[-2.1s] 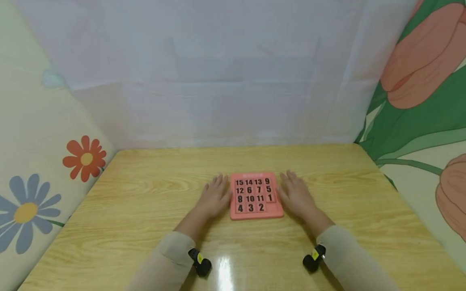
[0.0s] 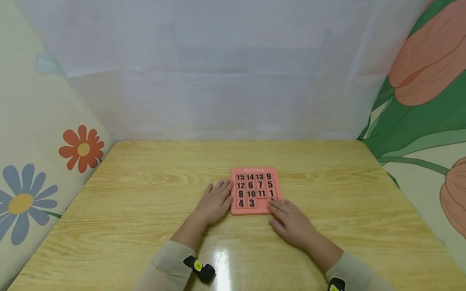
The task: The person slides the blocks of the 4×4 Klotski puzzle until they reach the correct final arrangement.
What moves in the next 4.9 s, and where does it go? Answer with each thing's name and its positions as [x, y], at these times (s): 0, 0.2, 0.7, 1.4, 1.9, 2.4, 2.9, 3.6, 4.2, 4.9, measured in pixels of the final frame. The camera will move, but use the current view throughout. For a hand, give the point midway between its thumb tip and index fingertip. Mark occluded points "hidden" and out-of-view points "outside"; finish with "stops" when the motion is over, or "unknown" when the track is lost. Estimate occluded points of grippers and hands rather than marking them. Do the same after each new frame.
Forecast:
pink number 3 tile: [252, 204] [252, 204] [252, 204] [253, 204] [259, 204] [262, 203] hidden hidden hidden hidden
pink number 4 tile: [241, 204] [241, 204] [241, 204] [241, 204] [241, 204] [241, 204] [241, 204] [247, 204] [251, 203] hidden
right hand: [253, 211] [253, 211] [239, 211] [233, 211] [239, 211] [243, 211] [226, 211] [229, 211] [234, 210] [230, 205]

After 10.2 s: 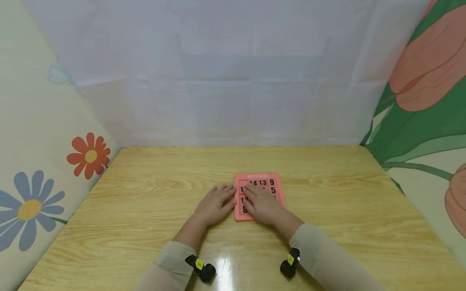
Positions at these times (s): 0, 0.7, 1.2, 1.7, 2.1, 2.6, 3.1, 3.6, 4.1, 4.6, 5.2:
pink number 14 tile: [253, 184] [253, 184] [253, 183] [249, 183] [247, 183] stops
right hand: [228, 193] [230, 194] [234, 189] [229, 189] [228, 189] [225, 189] [225, 189] [243, 185] [242, 187] [236, 187] [246, 186]

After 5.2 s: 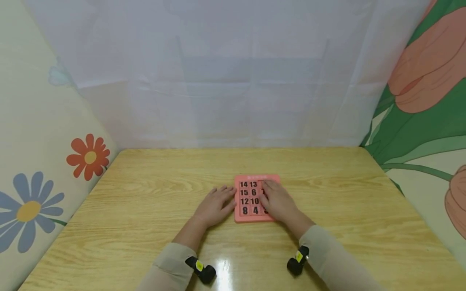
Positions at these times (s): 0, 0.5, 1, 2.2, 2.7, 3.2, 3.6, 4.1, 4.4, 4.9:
right hand: [246, 187] [256, 187] [252, 187] [256, 192] [256, 198] [255, 192] unknown

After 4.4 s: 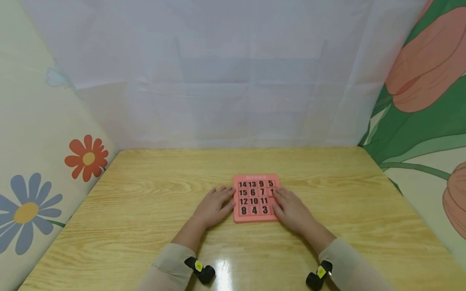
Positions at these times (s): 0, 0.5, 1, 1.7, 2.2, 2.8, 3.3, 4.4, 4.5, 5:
pink number 2 tile: [275, 210] [275, 210] [275, 210] [275, 208] [274, 203] stops
pink number 3 tile: [265, 210] [265, 210] [265, 210] [265, 210] [265, 210] [265, 210] [266, 210] [276, 210] stops
right hand: [257, 196] [256, 196] [260, 206] [260, 217] [259, 211] [258, 208] [249, 215] [258, 215] [256, 215] [240, 217]

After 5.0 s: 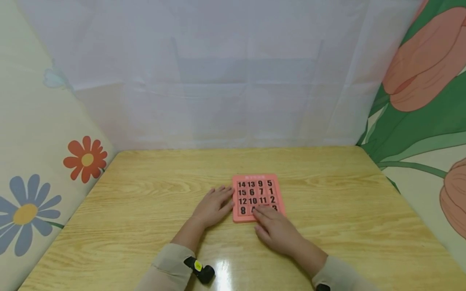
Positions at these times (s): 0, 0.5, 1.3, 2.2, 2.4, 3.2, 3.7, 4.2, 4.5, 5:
pink number 4 tile: [254, 210] hidden hidden [265, 209] stops
pink number 12 tile: [242, 201] [242, 201] [242, 201] [242, 201] [242, 201] [242, 201] [242, 202] [242, 203] [243, 208] [244, 211]

